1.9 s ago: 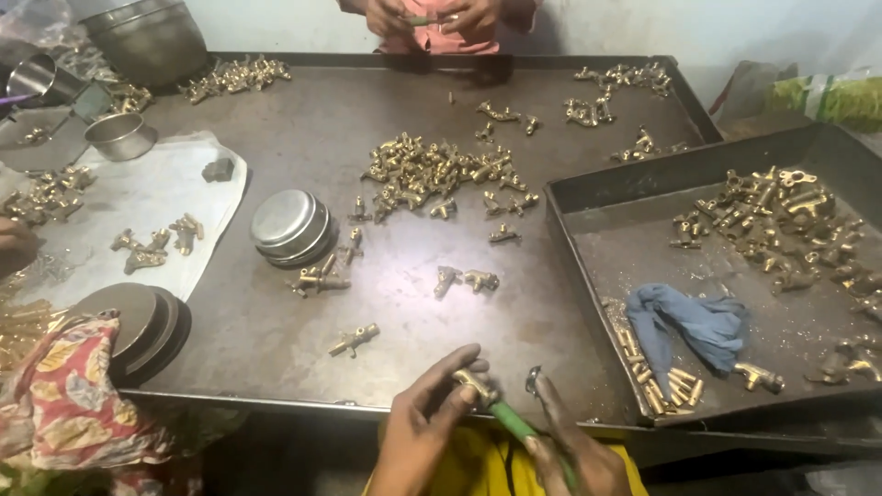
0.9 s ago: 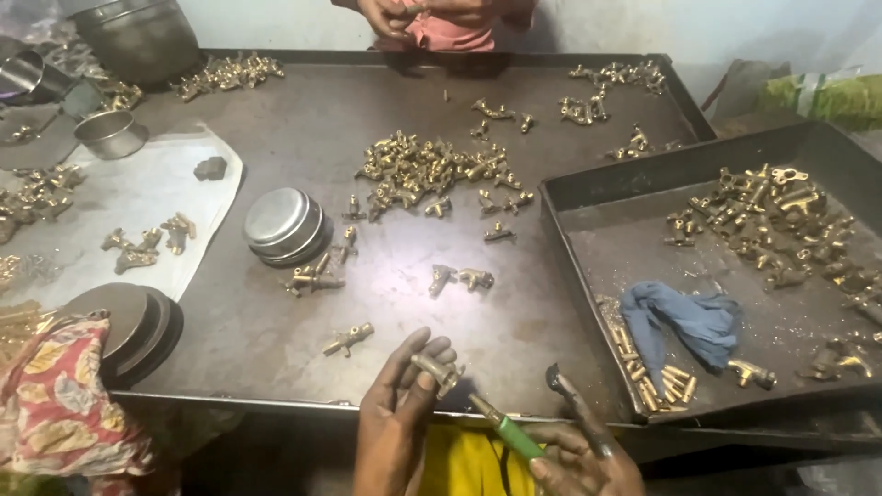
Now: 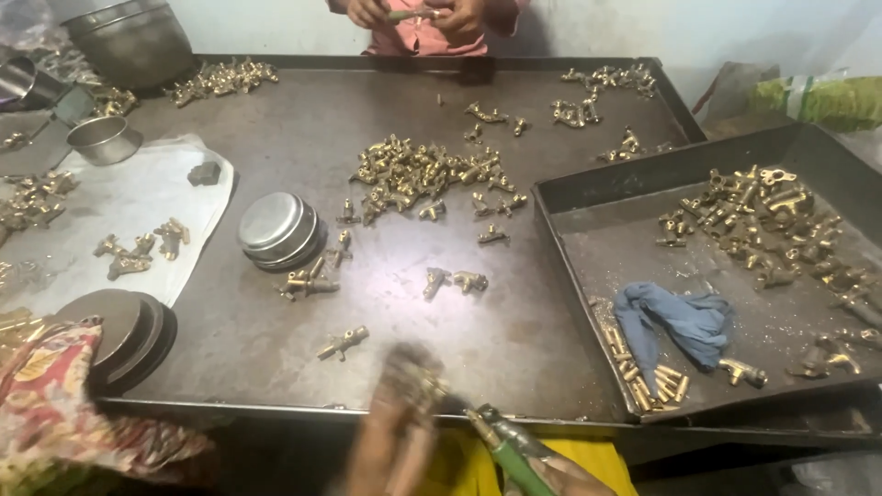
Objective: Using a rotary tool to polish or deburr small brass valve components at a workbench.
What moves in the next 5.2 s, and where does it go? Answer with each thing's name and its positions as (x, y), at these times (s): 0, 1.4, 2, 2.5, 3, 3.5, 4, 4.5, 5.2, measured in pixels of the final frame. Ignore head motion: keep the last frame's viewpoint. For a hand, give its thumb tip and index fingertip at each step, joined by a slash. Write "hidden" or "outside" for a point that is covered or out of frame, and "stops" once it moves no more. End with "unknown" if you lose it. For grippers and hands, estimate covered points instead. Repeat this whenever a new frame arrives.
green-handled tool: (513, 462) (546, 439) (518, 456) (516, 404) (507, 414) (510, 424) (507, 418) (497, 458) (530, 474)
small brass valve: (422, 382) (251, 287) (122, 268) stops
small brass valve: (436, 281) (436, 281) (437, 285) (476, 367) (474, 376) (477, 393) (433, 399) (466, 438) (489, 466)
left hand: (413, 386)/(409, 351) (261, 357)/(269, 309) (442, 282)/(427, 284) (461, 369)/(468, 344) (468, 380)/(460, 343) (472, 396)/(467, 354) (428, 405)/(438, 370) (493, 427)/(500, 413) (522, 455)/(531, 455)
right hand: (535, 457)/(511, 431) (562, 440)/(582, 377) (547, 449)/(567, 385) (524, 415)/(550, 340) (517, 431)/(540, 364) (523, 427)/(545, 357) (517, 437)/(550, 359) (513, 455)/(516, 371) (546, 407)/(535, 355)

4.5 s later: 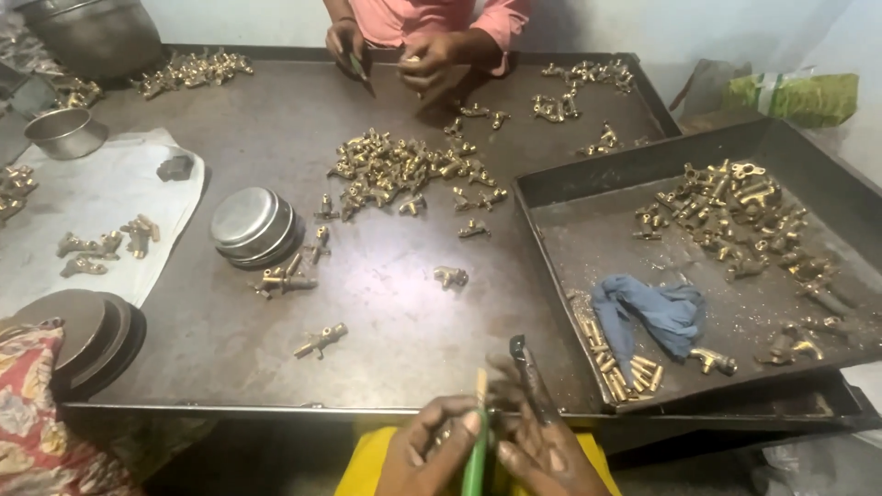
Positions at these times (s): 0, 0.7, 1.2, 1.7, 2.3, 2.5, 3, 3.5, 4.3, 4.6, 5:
green-handled tool: (477, 455) (510, 470) (495, 463) (492, 427) (488, 428) (491, 439) (490, 447) (500, 442) (522, 436) (517, 435) (486, 455)
small brass valve: (444, 435) (468, 463) (453, 452) (414, 392) (460, 391) (456, 392) (453, 403) (401, 351) (435, 380) (448, 396) (445, 441)
left hand: (473, 424)/(481, 410) (502, 451)/(511, 451) (491, 441)/(493, 435) (434, 372)/(446, 373) (446, 372)/(452, 350) (439, 384)/(447, 351) (450, 395)/(456, 368) (400, 356)/(394, 318) (428, 379)/(426, 341) (443, 395)/(450, 382) (473, 426)/(488, 421)
right hand: (493, 451)/(496, 367) (525, 402)/(513, 351) (533, 404)/(506, 335) (507, 451)/(522, 390) (512, 438)/(534, 371) (514, 438)/(514, 385) (510, 444)/(487, 405) (526, 451)/(505, 430) (517, 443)/(547, 380) (517, 441)/(558, 363) (533, 452)/(521, 383)

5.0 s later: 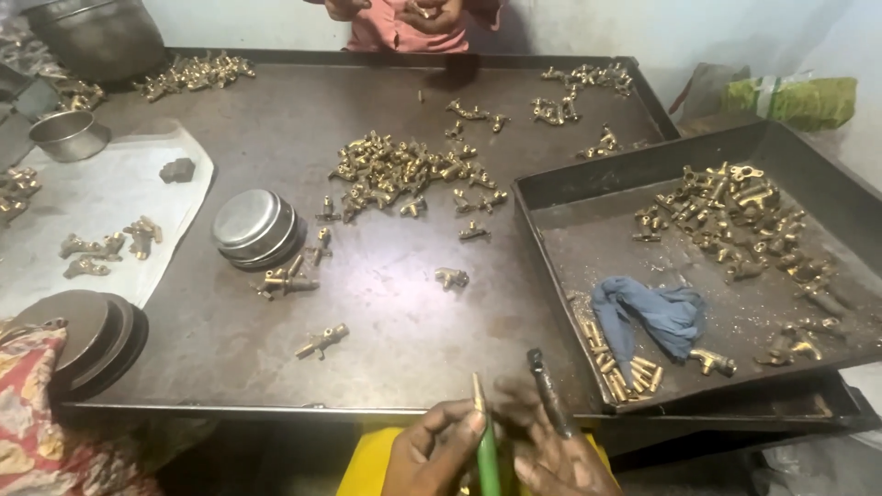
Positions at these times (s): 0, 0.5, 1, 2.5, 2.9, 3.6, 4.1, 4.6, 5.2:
green-handled tool: (487, 452) (515, 478) (512, 478) (493, 433) (492, 420) (501, 436) (505, 435) (507, 419) (508, 427)
small brass valve: (446, 438) hidden hidden (464, 399) (461, 388) (433, 375) (459, 400) (403, 370) hidden
left hand: (474, 424)/(489, 419) (504, 459)/(514, 468) (501, 458)/(517, 467) (448, 366)/(456, 351) (456, 394)/(458, 354) (430, 377)/(427, 340) (457, 404)/(458, 371) (394, 378)/(392, 350) (410, 274)/(414, 247)
right hand: (534, 450)/(521, 381) (501, 359)/(501, 329) (496, 378)/(499, 326) (499, 441)/(528, 361) (508, 430)/(516, 365) (519, 435)/(521, 376) (506, 442)/(521, 373) (523, 423)/(526, 359) (523, 436)/(534, 374)

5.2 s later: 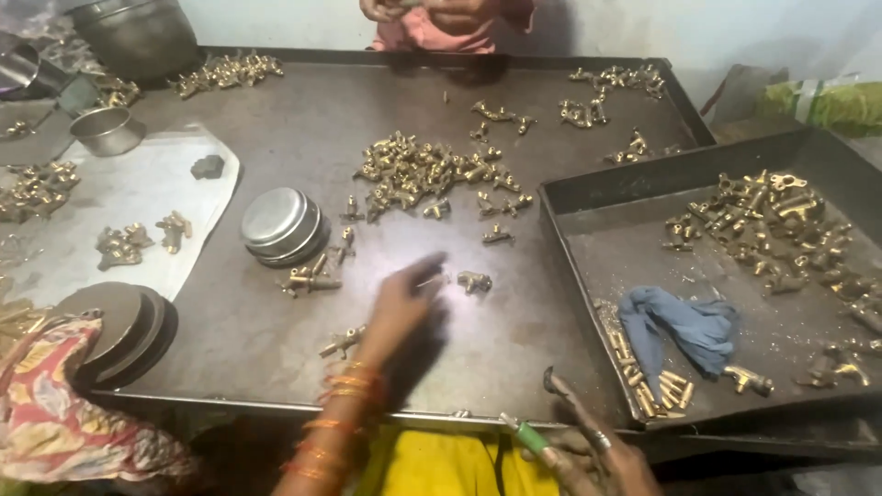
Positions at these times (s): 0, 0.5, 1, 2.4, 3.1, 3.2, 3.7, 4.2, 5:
green-handled tool: (533, 441) (555, 415) (546, 414) (520, 461) (533, 480) (532, 482) (529, 489) (509, 466) (492, 445)
small brass valve: (474, 282) (499, 344) (504, 383) (479, 444) (491, 467) (490, 466) (480, 453) (470, 440) (463, 392)
left hand: (437, 281)/(441, 254) (485, 351)/(508, 335) (485, 402)/(508, 363) (515, 423)/(523, 417) (530, 452)/(538, 450) (529, 453)/(538, 454) (521, 459)/(532, 461) (511, 435)/(512, 430) (424, 359)/(455, 354)
right hand: (549, 451)/(561, 387) (560, 426)/(586, 366) (540, 425)/(568, 352) (541, 481)/(530, 389) (509, 434)/(533, 355) (496, 453)/(523, 365) (515, 444)/(485, 393) (531, 429)/(538, 344) (506, 462)/(527, 384)

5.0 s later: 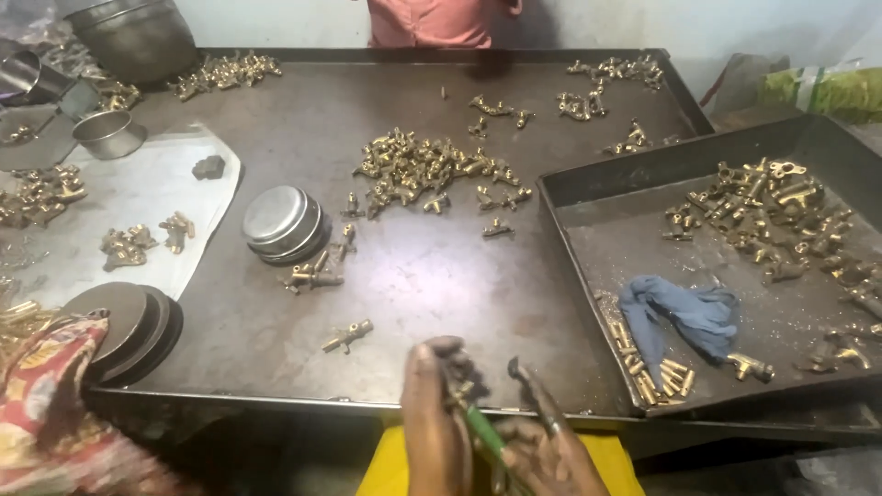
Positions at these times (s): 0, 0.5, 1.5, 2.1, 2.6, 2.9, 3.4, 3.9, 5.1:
green-handled tool: (488, 434) (511, 411) (520, 437) (517, 427) (521, 442) (522, 431) (533, 437) (531, 435) (575, 428)
small brass valve: (458, 382) (478, 378) (440, 365) (471, 388) (420, 342) (443, 365) (490, 403) (481, 398) hidden
left hand: (418, 350)/(449, 344) (461, 366)/(474, 339) (436, 366)/(431, 327) (470, 383)/(472, 355) (438, 360)/(440, 329) (431, 357)/(434, 330) (485, 395)/(490, 368) (475, 395)/(478, 363) (347, 238)/(345, 220)
right hand: (501, 450)/(522, 374) (525, 435)/(542, 367) (540, 443)/(542, 382) (512, 431)/(537, 358) (538, 432)/(501, 438) (535, 437)/(554, 375) (528, 437)/(554, 362) (523, 434)/(540, 372) (557, 484)/(580, 399)

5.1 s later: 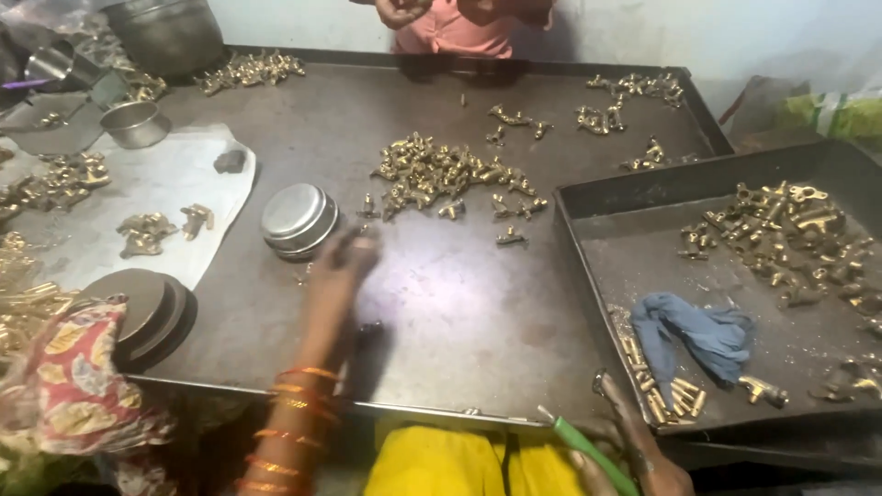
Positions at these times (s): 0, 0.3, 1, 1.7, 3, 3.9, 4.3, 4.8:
green-handled tool: (586, 449) (582, 443) (572, 426) (537, 396) (525, 455) (543, 476) (540, 479) (514, 462)
small brass valve: (511, 237) (511, 237) (514, 342) (513, 384) (489, 431) (504, 458) (494, 446) (482, 433)
left hand: (366, 244)/(364, 226) (492, 248)/(496, 225) (502, 328)/(516, 319) (504, 377)/(508, 362) (518, 417)/(525, 410) (534, 447)/(549, 449) (531, 448)/(548, 457) (508, 427)/(516, 419)

